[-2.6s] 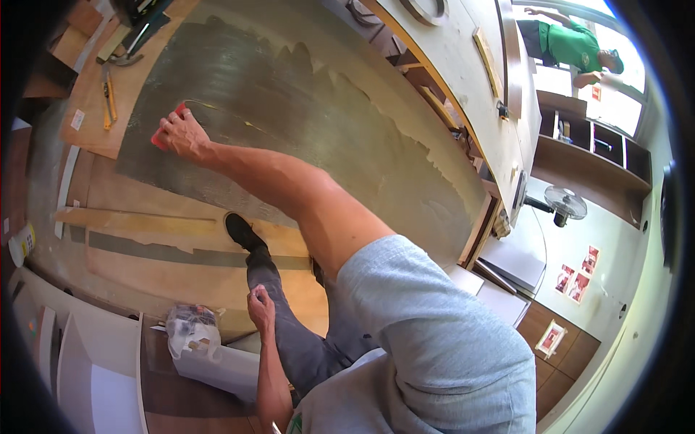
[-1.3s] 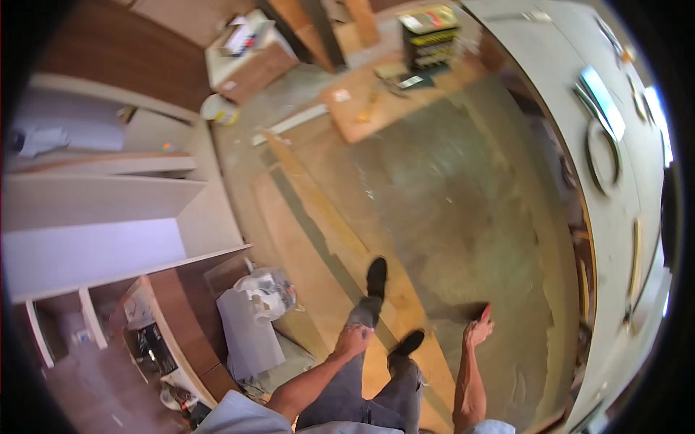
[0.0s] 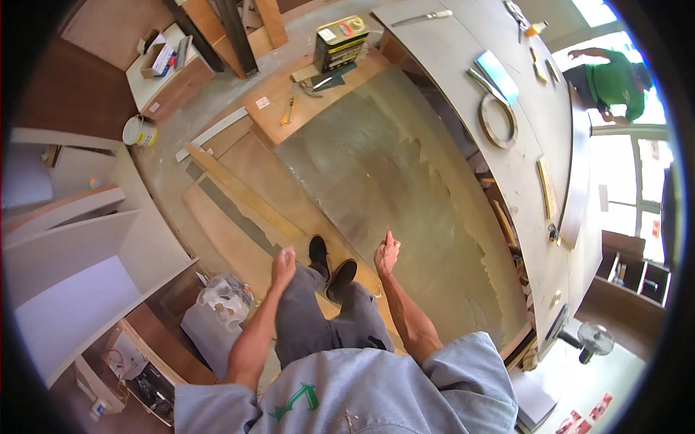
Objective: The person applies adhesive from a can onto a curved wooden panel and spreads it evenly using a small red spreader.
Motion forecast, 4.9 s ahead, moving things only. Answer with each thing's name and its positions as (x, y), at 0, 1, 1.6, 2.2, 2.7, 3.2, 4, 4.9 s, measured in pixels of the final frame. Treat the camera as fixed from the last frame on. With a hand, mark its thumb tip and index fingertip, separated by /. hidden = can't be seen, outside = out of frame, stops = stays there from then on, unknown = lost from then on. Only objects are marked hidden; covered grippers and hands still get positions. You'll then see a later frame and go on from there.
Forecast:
red plastic spreader: (388, 239) (369, 244) (353, 262) (313, 265) (350, 263) (395, 203) (374, 218) (301, 157)
claw hammer with teal handle: (323, 82) (341, 87) (451, 47) (470, 35) hidden hidden hidden hidden
left hand: (300, 250)/(300, 249) (317, 112)/(319, 107) (434, 63)/(436, 59) (458, 38)/(457, 35) unknown
right hand: (391, 244)/(395, 235) (360, 247)/(373, 239) (347, 262)/(358, 259) (308, 265)/(320, 265) (347, 260)/(353, 259) (386, 203)/(392, 203) (377, 229)/(369, 216) (308, 151)/(295, 155)

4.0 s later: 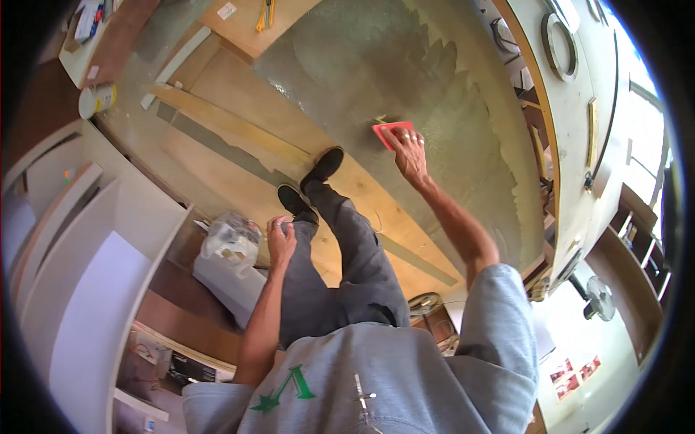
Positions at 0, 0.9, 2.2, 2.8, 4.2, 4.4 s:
red plastic spreader: (391, 133) (276, 69) (325, 131) (387, 145) (452, 273) (442, 265)
left hand: (291, 225)/(287, 217) (332, 261)/(327, 259) (327, 258)/(322, 255) (327, 259)/(323, 257) (317, 277)/(312, 269) (296, 281)/(291, 274)
right hand: (396, 148)/(385, 131) (291, 52)/(273, 61) (349, 128)/(333, 120) (409, 145)/(392, 133) (450, 262)/(450, 257) (444, 251)/(438, 252)

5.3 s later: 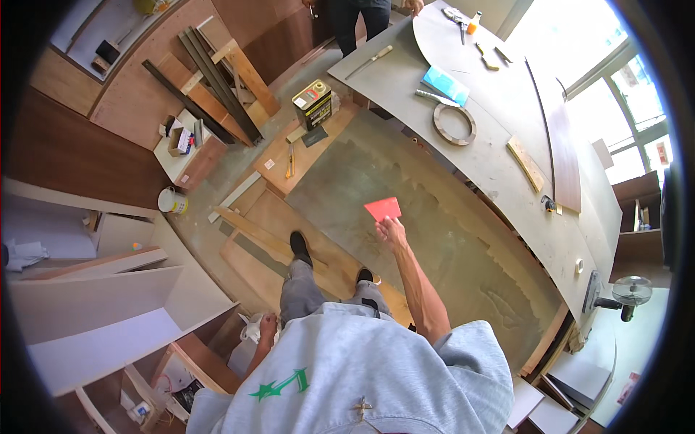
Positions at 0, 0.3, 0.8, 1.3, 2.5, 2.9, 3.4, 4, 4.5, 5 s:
red plastic spreader: (383, 208) (333, 137) (307, 99) stops
large flexible laminate panel: (429, 228) (429, 228) (429, 228) (429, 228) (407, 241) (404, 235) (396, 249) (396, 270) (399, 296) (397, 298)
left hand: (276, 313)/(277, 316) (252, 285)/(255, 290) (221, 222)/(223, 222) (308, 158)/(308, 158) (347, 107)/(345, 110) (358, 118)/(355, 124) (348, 132)/(346, 136) (334, 165)/(332, 169) (300, 210)/(296, 222) (382, 230)/(368, 244)
right hand: (386, 214)/(384, 214) (337, 144)/(335, 147) (320, 116)/(321, 119) (347, 282)/(347, 283) (320, 329)/(319, 328) (276, 219)/(278, 215) (244, 195)/(250, 192) (304, 214)/(308, 189) (304, 244)/(302, 231) (279, 298)/(286, 287)

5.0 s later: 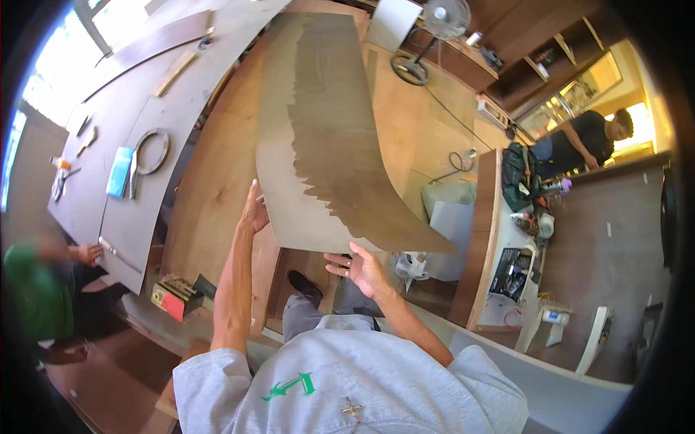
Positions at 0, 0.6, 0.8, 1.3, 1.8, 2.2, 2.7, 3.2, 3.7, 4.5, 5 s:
large flexible laminate panel: (320, 152) (360, 129) (380, 131) (389, 129) (383, 116) (385, 118) (406, 112) (437, 139) (434, 135) (383, 99) (376, 89)
left hand: (257, 182)/(277, 193) (327, 182)/(334, 182) (353, 161)/(360, 163) (375, 155)/(384, 161) (346, 137)/(369, 164) (285, 94)/(284, 111) (311, 110)/(307, 113) (346, 151)/(343, 152) (350, 199)/(349, 199) (360, 187)/(356, 195) (370, 179)/(367, 192)
right hand: (354, 243)/(341, 242) (384, 220)/(397, 201) (379, 185)/(378, 182) (404, 150)/(396, 155) (448, 143)/(433, 159) (546, 129)/(548, 139) (584, 69)/(593, 80) (618, 99)/(622, 102) (587, 43)/(580, 38) outside outside

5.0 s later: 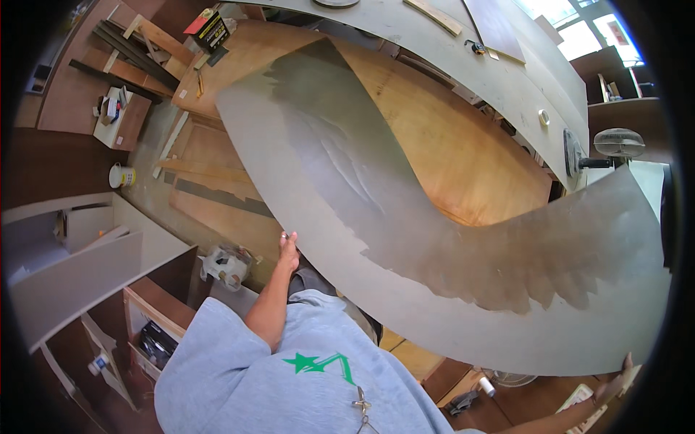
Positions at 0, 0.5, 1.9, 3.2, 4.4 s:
large flexible laminate panel: (418, 260) (462, 206) (393, 155) (333, 123) (380, 156)
left hand: (294, 231)/(285, 228) (306, 204)/(296, 205) (356, 200)/(350, 199) (231, 236)/(234, 239) (221, 41)/(218, 37)
right hand: (633, 357)/(629, 346) (569, 302)/(571, 298) (453, 278)/(454, 275) (289, 164)/(286, 173) (204, 32)/(217, 24)

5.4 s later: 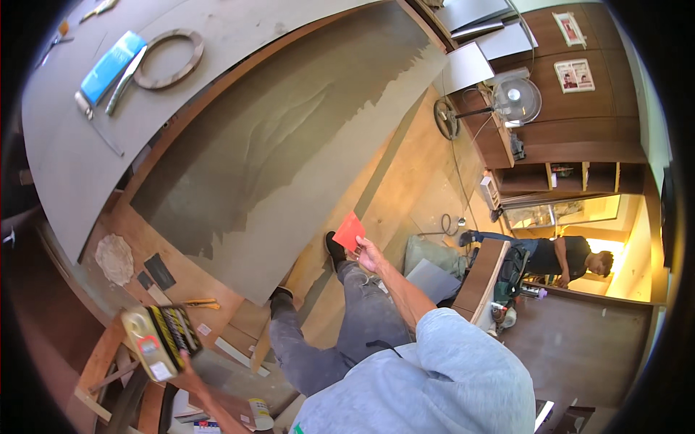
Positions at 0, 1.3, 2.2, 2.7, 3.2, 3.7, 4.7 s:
red plastic spreader: (349, 232) (417, 99) (431, 61) (441, 39) (452, 38) (471, 43) (482, 34)
large flexible laminate panel: (288, 146) (288, 146) (288, 146) (417, 33) (426, 30) (435, 31) (435, 31)
black and gold adhesive can: (161, 339) (419, 139) (436, 81) (453, 51) (457, 38) (461, 36) (461, 34)
left hand: (178, 351)/(156, 353) (414, 173)/(390, 167) (440, 113)/(424, 104) (456, 72)/(443, 66) (456, 55)/(441, 46) (452, 45)/(437, 37) (452, 38)/(435, 28)
right hand: (357, 235)/(352, 235) (390, 123)/(384, 126) (397, 94)/(383, 101) (431, 47)/(426, 49) (437, 50)/(434, 53) (456, 62)/(453, 63) (452, 56)/(448, 53)

